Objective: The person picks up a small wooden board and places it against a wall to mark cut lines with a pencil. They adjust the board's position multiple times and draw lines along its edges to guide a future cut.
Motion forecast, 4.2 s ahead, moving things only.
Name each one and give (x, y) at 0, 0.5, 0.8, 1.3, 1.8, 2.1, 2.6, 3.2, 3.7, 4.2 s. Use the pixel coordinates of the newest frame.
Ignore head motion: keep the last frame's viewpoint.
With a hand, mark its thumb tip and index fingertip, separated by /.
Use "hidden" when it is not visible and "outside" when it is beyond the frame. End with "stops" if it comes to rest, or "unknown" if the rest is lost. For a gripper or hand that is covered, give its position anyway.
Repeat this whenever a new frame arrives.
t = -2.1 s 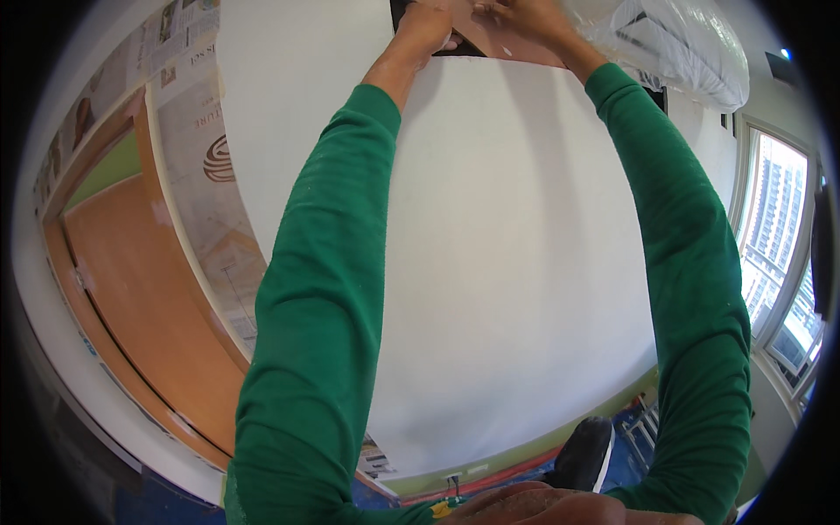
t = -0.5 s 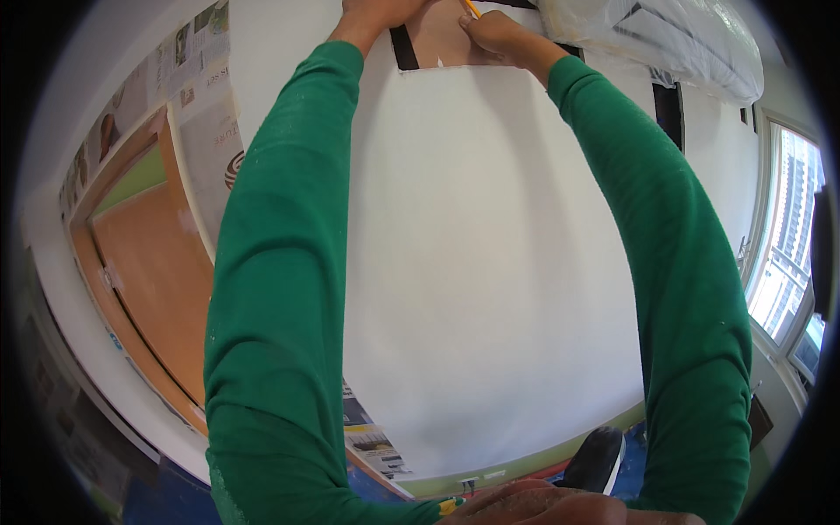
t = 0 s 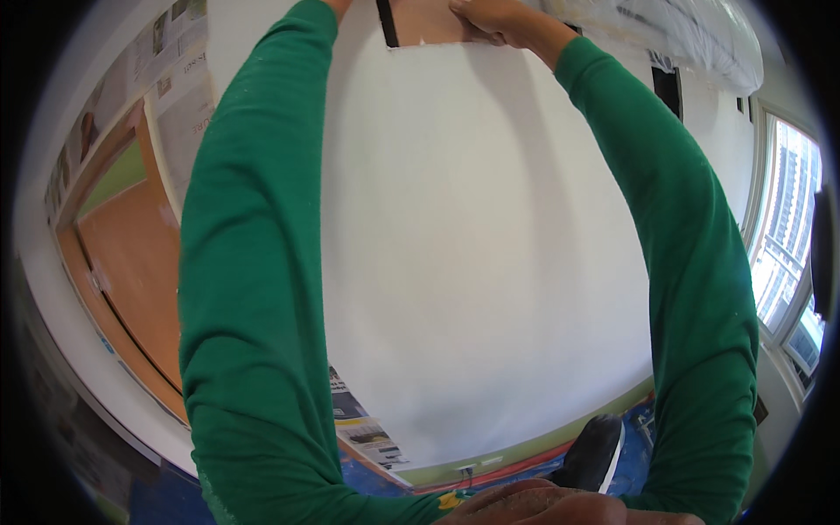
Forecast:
small brown wooden board: (427, 21) (412, 13) (407, 12) (403, 24) (410, 22) (404, 26) (390, 37) (405, 25) (417, 17) (405, 28)
yellow pencil: outside outside outside (443, 8) (451, 3) hidden hidden hidden outside hidden
right hand: (454, 5)/(474, 23) (438, 9)/(449, 30) (435, 10)/(444, 28) (440, 29)/(462, 40) (438, 19)/(459, 35) (433, 18)/(456, 37) (426, 22)/(439, 30) (411, 0)/(433, 14) (444, 7)/(458, 22) (437, 3)/(459, 23)

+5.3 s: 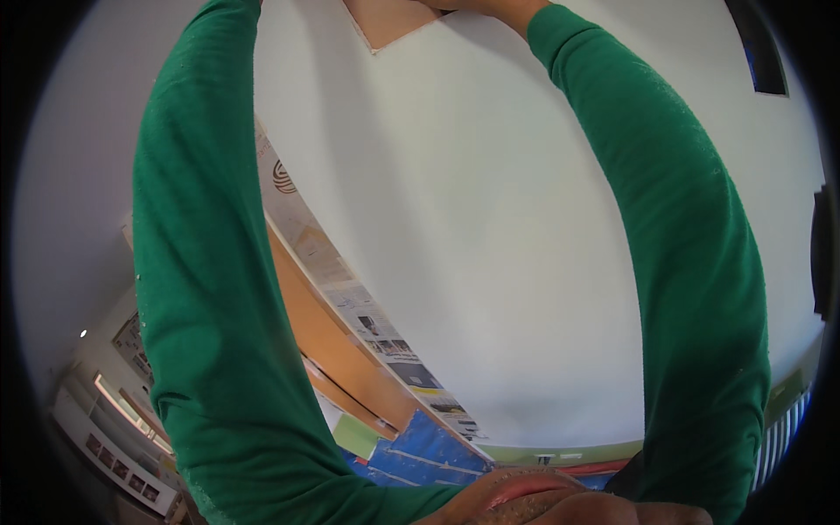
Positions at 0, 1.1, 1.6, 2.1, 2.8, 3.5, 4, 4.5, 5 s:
small brown wooden board: (386, 18) (374, 14) (362, 16) (380, 15) (395, 24) outside hidden hidden hidden
left hand: outside outside outside outside outside (464, 17)/(450, 15) outside/(441, 9) outside outside
right hand: outside (384, 0)/outside (370, 2)/(400, 8) outside outside outside outside outside outside

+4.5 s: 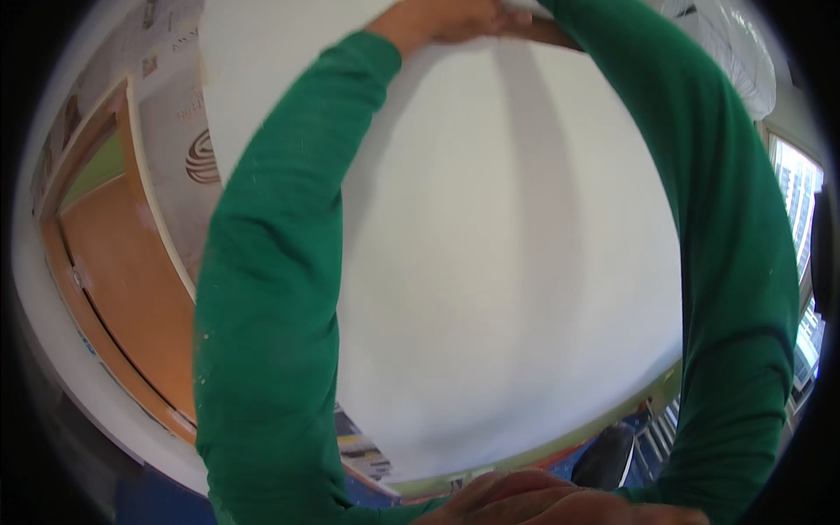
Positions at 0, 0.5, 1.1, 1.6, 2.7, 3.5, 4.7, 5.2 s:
left hand: (516, 13)/(479, 9) outside (505, 13)/(466, 7) (493, 23)/(463, 16) (494, 13)/(452, 6) (504, 70)/(426, 51) (466, 19)/outside (487, 46)/(426, 33)
right hand: outside outside outside outside outside (721, 252)/(699, 246) (620, 419)/(609, 423) (618, 423)/(608, 428)

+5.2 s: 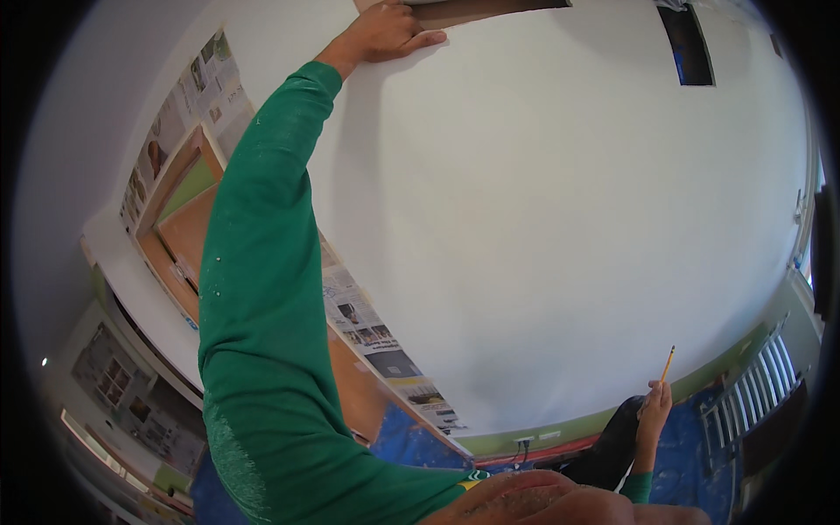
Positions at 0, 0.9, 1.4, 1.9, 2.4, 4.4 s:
small brown wooden board: (365, 5) outside (371, 48) (386, 35) (396, 35) (381, 21)
yellow pencil: (667, 366) (670, 362) (445, 263) hidden hidden hidden
left hand: (446, 38)/(406, 40) (438, 42)/(427, 16) (403, 228)/(436, 228) (339, 175)/(318, 178) (343, 173)/(321, 176) (434, 273)/(449, 276)
right hand: (660, 385)/(650, 389) (666, 379)/(654, 379) (462, 283)/(471, 296) (408, 16)/(437, 11) (378, 6)/(418, 22) (662, 418)/(661, 418)

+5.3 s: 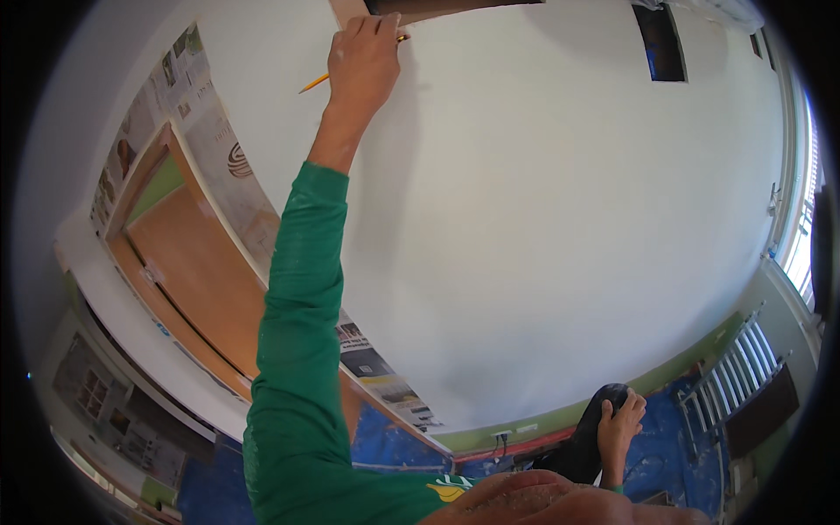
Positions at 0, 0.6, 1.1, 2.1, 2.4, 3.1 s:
small brown wooden board: (348, 9) (362, 22) (370, 11) (353, 5) (353, 7) (352, 12)
yellow pencil: (328, 76) (361, 81) (381, 79) (362, 104) (362, 99) (361, 87)
left hand: (397, 39)/(394, 17) (415, 29)/(406, 16) (427, 35)/(413, 21) (419, 34)/(405, 19) unknown
right hand: (611, 407)/(631, 393) (610, 386)/(633, 384) stops

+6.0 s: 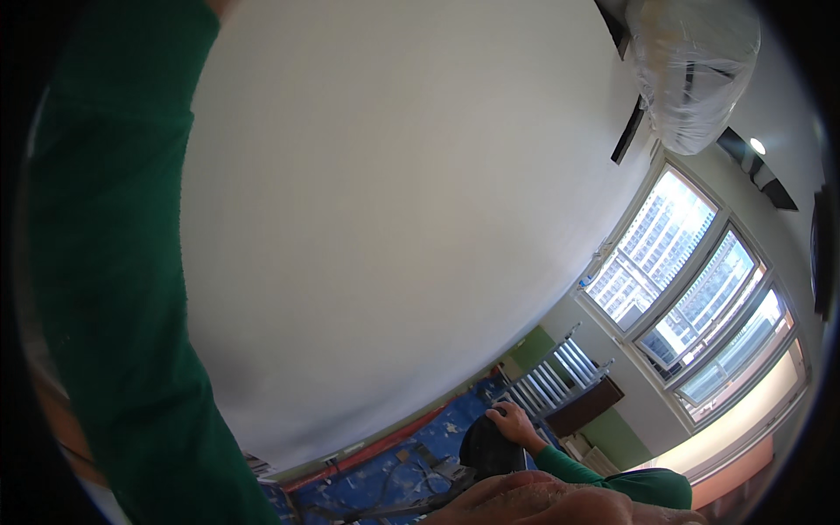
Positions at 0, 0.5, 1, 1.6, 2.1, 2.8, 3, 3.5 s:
right hand: (491, 412)/(496, 408) (501, 411)/(508, 408) (534, 442)/(540, 440) (526, 435)/(534, 432) (521, 427)/(529, 425) (522, 425)/(530, 425) (526, 426)/(531, 427) (494, 439)/(499, 443)

